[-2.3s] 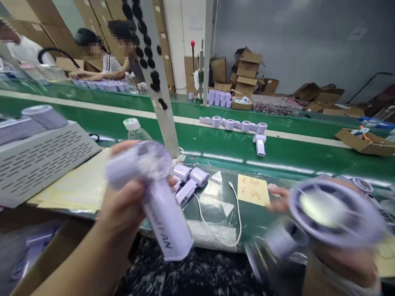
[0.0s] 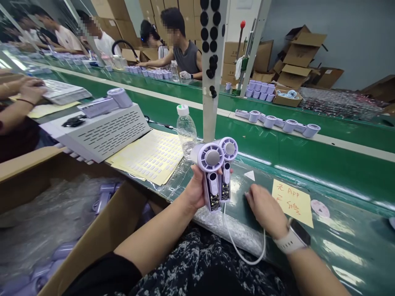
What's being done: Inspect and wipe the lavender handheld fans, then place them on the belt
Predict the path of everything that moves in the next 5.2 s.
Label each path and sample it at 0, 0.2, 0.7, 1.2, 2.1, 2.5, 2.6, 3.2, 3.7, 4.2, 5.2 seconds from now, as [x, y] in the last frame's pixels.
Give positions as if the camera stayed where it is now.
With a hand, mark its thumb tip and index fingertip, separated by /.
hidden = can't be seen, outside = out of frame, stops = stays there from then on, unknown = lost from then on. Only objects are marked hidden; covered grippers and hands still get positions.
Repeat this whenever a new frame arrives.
lavender handheld fan: [210, 173] [206, 164] [214, 168] [204, 170] [210, 178] [244, 200] [216, 176] [232, 174] [233, 176] [229, 175] [233, 180]
lavender handheld fan: [227, 163] [218, 159] [228, 169] [223, 165] [228, 166] [264, 169] [284, 186] [285, 189] [283, 192] [281, 195] [283, 201]
white charging cable: [250, 261] [247, 265] [238, 272] [236, 263] [244, 263] [257, 247] [260, 243] stops
left hand: [195, 165]/[221, 175] [187, 160]/[217, 168] [197, 167]/[226, 175] [182, 161]/[218, 175] [191, 176]/[223, 181] [230, 206]/[229, 173] [223, 182]/[225, 166] [243, 194]/[241, 183] [244, 192]/[241, 182] [239, 187]/[237, 177] [243, 192]/[239, 186]
right hand: [248, 194]/[251, 199] [236, 215]/[235, 222] [235, 204]/[232, 222] [235, 206]/[234, 226] [238, 202]/[234, 223] [250, 200]/[247, 183] [256, 202]/[254, 187] [270, 199]/[265, 193] [271, 202]/[263, 193] [266, 199]/[258, 196] [271, 203]/[260, 203]

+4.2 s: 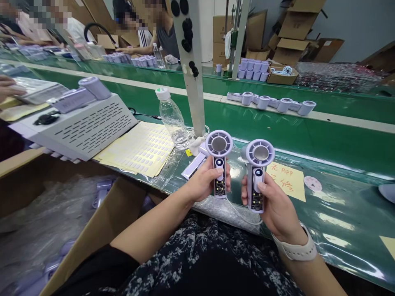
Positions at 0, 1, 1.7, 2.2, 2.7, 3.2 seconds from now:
lavender handheld fan: [219, 160] [223, 164] [226, 166] [227, 166] [241, 174] [238, 176]
lavender handheld fan: [259, 170] [261, 176] [262, 175] [262, 176] [275, 184] [277, 190]
left hand: [227, 170]/[226, 161] [230, 175]/[228, 170] [233, 176]/[230, 170] [236, 175]/[229, 165] [241, 183]/[234, 167] [235, 175]/[245, 178]
right hand: [255, 179]/[248, 177] [259, 183]/[250, 184] [258, 183]/[251, 184] [265, 178]/[254, 182] [279, 188]/[267, 185] [286, 179]/[264, 189]

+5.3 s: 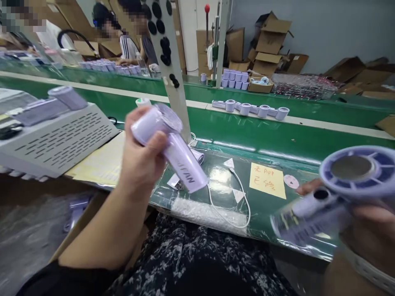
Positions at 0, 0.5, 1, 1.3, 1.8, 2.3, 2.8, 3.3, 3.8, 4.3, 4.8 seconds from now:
lavender handheld fan: [168, 144] [147, 140] [135, 170] [142, 172] [149, 187] [166, 185] [167, 186] [173, 187] [176, 186] [178, 196] [178, 198]
small dark pry tool: hidden hidden hidden hidden [196, 182] [198, 187] [199, 190] [190, 190] [191, 190] [196, 215] [185, 209]
left hand: [158, 129]/[149, 114] [143, 107]/[153, 107] [135, 162]/[158, 170] [144, 173]/[150, 166] [147, 186]/[155, 176] [162, 185]/[169, 175] [165, 187]/[170, 176] [172, 192]/[179, 173] [175, 192]/[181, 168] [173, 198]/[186, 173] [171, 197]/[186, 178]

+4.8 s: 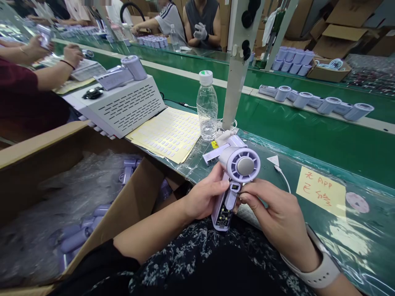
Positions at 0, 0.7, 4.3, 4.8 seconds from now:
lavender handheld fan: [233, 183] [213, 178] [211, 63] [211, 63]
lavender handheld fan: [222, 150] [222, 150] [222, 150] [216, 157]
small dark pry tool: [241, 196] [229, 173] hidden hidden
left hand: [233, 181]/[239, 164] [210, 182]/[212, 161] [165, 151]/[165, 154] unknown
right hand: [243, 192]/[240, 204] [221, 176]/[221, 171] unknown

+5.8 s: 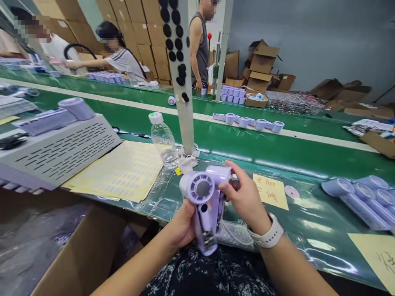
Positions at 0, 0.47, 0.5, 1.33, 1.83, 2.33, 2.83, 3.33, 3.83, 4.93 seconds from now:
lavender handheld fan: [218, 187] [180, 171] [174, 171] [126, 169] [144, 173] [151, 179] [177, 185] [173, 181] [128, 190] [118, 206]
lavender handheld fan: [201, 206] [167, 184] [162, 182] [141, 182] [138, 196] [153, 198] [160, 201] [163, 210] [107, 214] [108, 224]
white charging cable: [244, 243] [219, 271] [212, 275] [159, 260] [160, 252] [203, 225] stops
small dark pry tool: hidden hidden hidden hidden hidden hidden hidden hidden [198, 187] [192, 193]
left hand: [183, 199]/[207, 203] [148, 182]/[180, 172] [143, 182]/[178, 172] [107, 192]/[162, 185] [99, 205]/[162, 197] [143, 206]/[170, 187] [135, 196]/[175, 201] [140, 225]/[172, 203] [81, 229]/[128, 196] [75, 226]/[131, 221]
right hand: [223, 179]/[227, 163] [211, 211]/[205, 213] [209, 213]/[203, 210] [180, 212]/[183, 231] [187, 203]/[189, 227] [212, 184]/[213, 168] [205, 198]/[206, 191] [196, 199]/[199, 198] [198, 182]/[195, 186] [196, 195]/[192, 196]

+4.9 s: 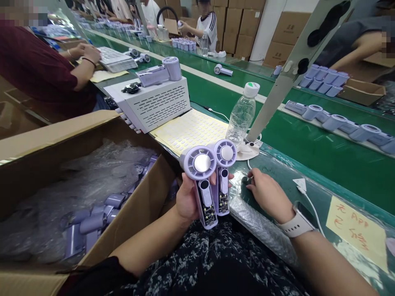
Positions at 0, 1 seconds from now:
lavender handheld fan: [223, 171] [243, 178]
lavender handheld fan: [202, 181] [222, 193]
small dark pry tool: [248, 180] [249, 190]
left hand: [184, 172]/[216, 186] [213, 200]/[233, 203]
right hand: [251, 185]/[248, 183] [253, 193]/[252, 206]

